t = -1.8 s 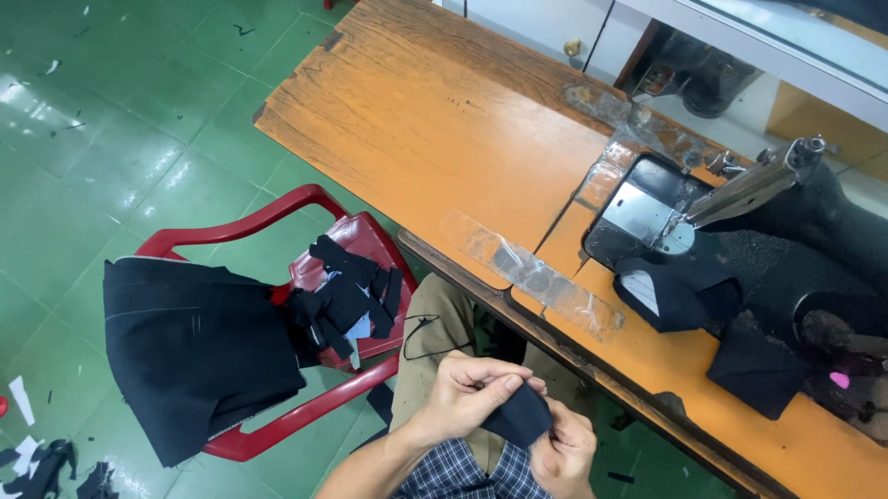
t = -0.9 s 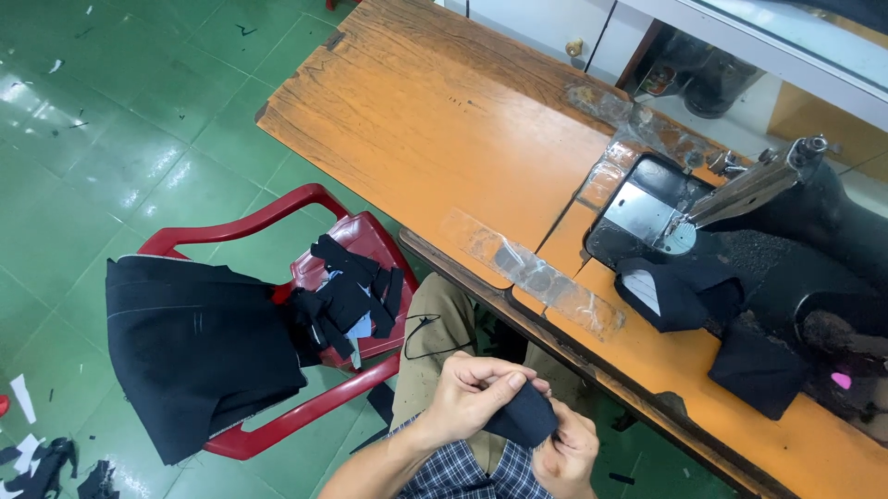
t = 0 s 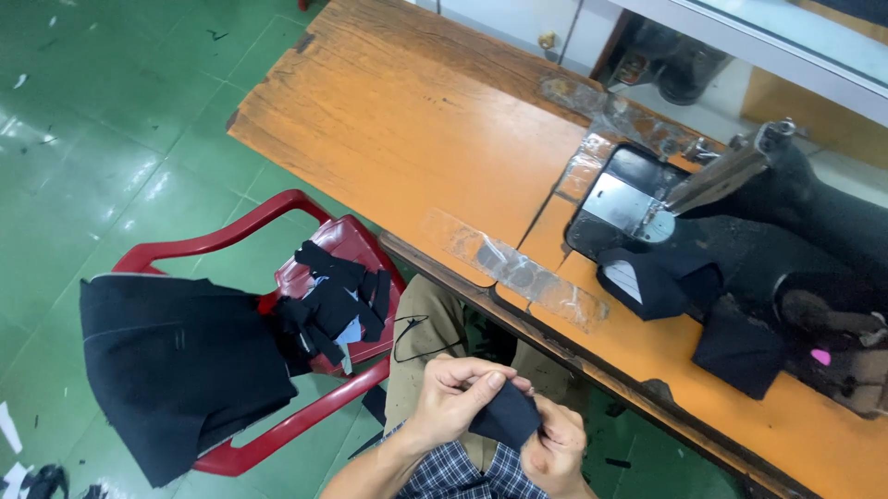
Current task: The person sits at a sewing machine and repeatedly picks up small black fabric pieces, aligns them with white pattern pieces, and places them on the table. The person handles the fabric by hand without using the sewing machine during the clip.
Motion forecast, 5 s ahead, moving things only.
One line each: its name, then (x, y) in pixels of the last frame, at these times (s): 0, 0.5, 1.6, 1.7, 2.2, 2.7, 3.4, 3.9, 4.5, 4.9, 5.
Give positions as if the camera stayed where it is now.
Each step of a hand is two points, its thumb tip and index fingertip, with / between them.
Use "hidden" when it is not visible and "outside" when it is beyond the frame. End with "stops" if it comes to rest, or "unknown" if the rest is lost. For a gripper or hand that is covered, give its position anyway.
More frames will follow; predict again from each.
black fabric pocket flap: (506, 414) (513, 414) (514, 402) (514, 401) (513, 402) (512, 401) (462, 375) (472, 386) (529, 389) stops
thin metal rod tool: hidden hidden hidden hidden hidden hidden (607, 316) (613, 320) (623, 334) stops
left hand: (503, 377)/(517, 377) (504, 374)/(519, 377) (501, 370)/(514, 363) (501, 369)/(512, 362) (499, 370)/(511, 367) (497, 365)/(511, 364) (441, 335)/(455, 329) (457, 346)/(472, 339) (521, 367)/(534, 363) (526, 371)/(539, 356) (532, 387)/(540, 357)
right hand: (535, 451)/(514, 402) (538, 438)/(521, 423) (527, 413)/(514, 411) (530, 419)/(512, 407) (536, 431)/(512, 411) (532, 422)/(522, 421) (613, 320)/(613, 319) (611, 325)/(621, 318) (513, 394)/(529, 372) (527, 383)/(528, 373) (535, 383)/(533, 375)

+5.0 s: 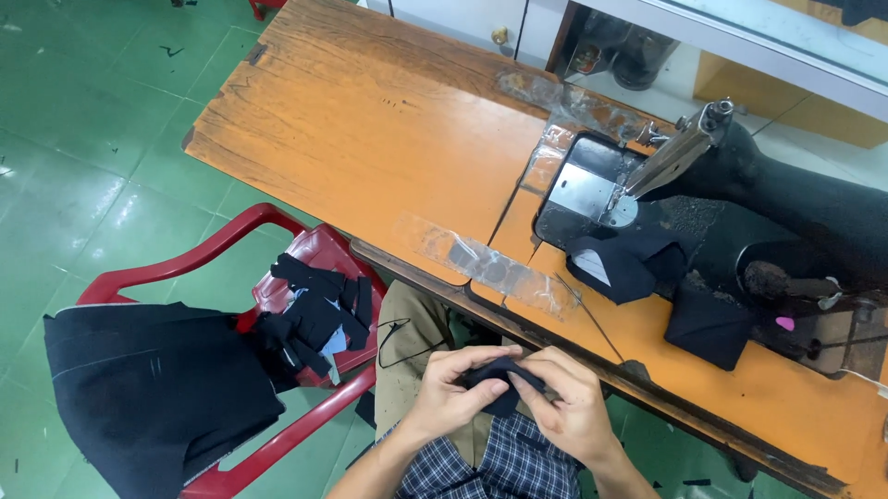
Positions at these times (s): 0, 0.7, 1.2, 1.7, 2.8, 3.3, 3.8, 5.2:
black fabric pocket flap: (501, 384) (480, 346) (475, 358) (503, 350) (438, 211) stops
black fabric pocket flap: (610, 270) (610, 270) (610, 270) (610, 270) (623, 278) (540, 297) (508, 361) (503, 367)
thin metal rod tool: (592, 320) (592, 320) (592, 320) (592, 320) (621, 350) (548, 340) hidden hidden
left hand: (507, 381)/(513, 350) (486, 362)/(494, 354) (483, 381)/(491, 371) (486, 346)/(497, 334) (607, 264)/(614, 254) (516, 293)/(520, 274) (504, 353)/(511, 326) (496, 360)/(497, 334)
right hand: (511, 377)/(509, 369) (509, 385)/(519, 368) (501, 395)/(511, 389) (533, 391)/(542, 402) (638, 373)/(638, 378) (554, 366)/(537, 354) (556, 377)/(554, 402) (546, 374)/(536, 372)

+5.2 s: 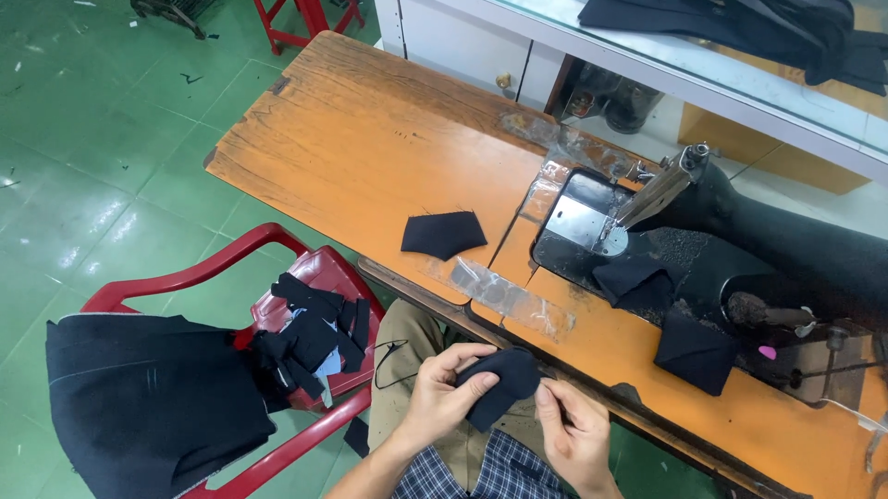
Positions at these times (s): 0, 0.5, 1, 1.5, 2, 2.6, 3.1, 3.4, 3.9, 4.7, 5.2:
black fabric pocket flap: (501, 384) (495, 373) (510, 389) (512, 398) (514, 391) (513, 393) (506, 395) (504, 396) stops
left hand: (495, 376)/(496, 352) (488, 366)/(491, 345) (501, 384)/(510, 363) (497, 381)/(507, 363) (499, 380)/(507, 361) (497, 385)/(504, 361) (497, 386)/(503, 376) (499, 391)/(503, 383) (499, 387)/(507, 372) (495, 386)/(505, 372) (498, 387)/(505, 380)
right hand: (542, 392)/(533, 390) (527, 396)/(524, 412) (516, 411)/(510, 431) (510, 415)/(503, 432) (509, 413)/(502, 430) (509, 411)/(499, 430) (506, 413)/(496, 432) stops

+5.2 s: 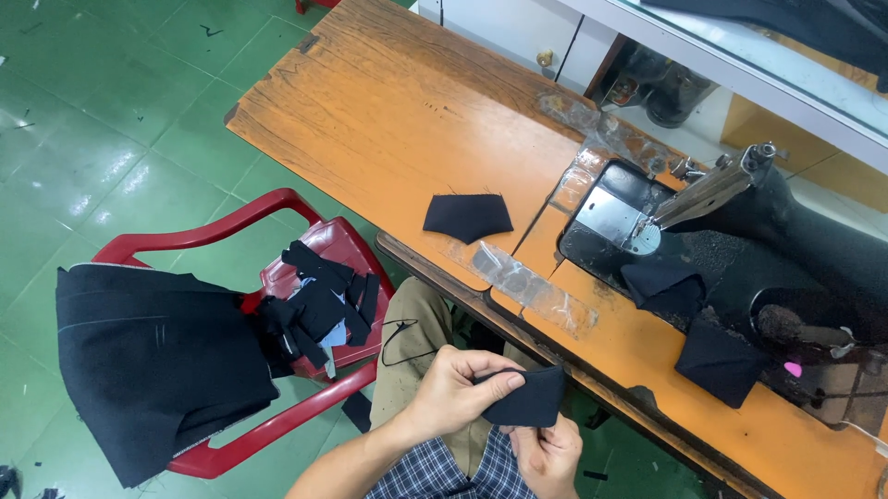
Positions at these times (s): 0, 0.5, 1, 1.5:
black fabric pocket flap: (523, 396) (524, 396) (524, 392) (439, 367)
left hand: (520, 380)/(527, 374) (520, 380)/(526, 374) (519, 376)/(524, 370) (415, 360)/(420, 345)
right hand: (521, 412)/(506, 427) (520, 412)/(507, 427) (519, 409)/(508, 424) (445, 381)/(443, 403)

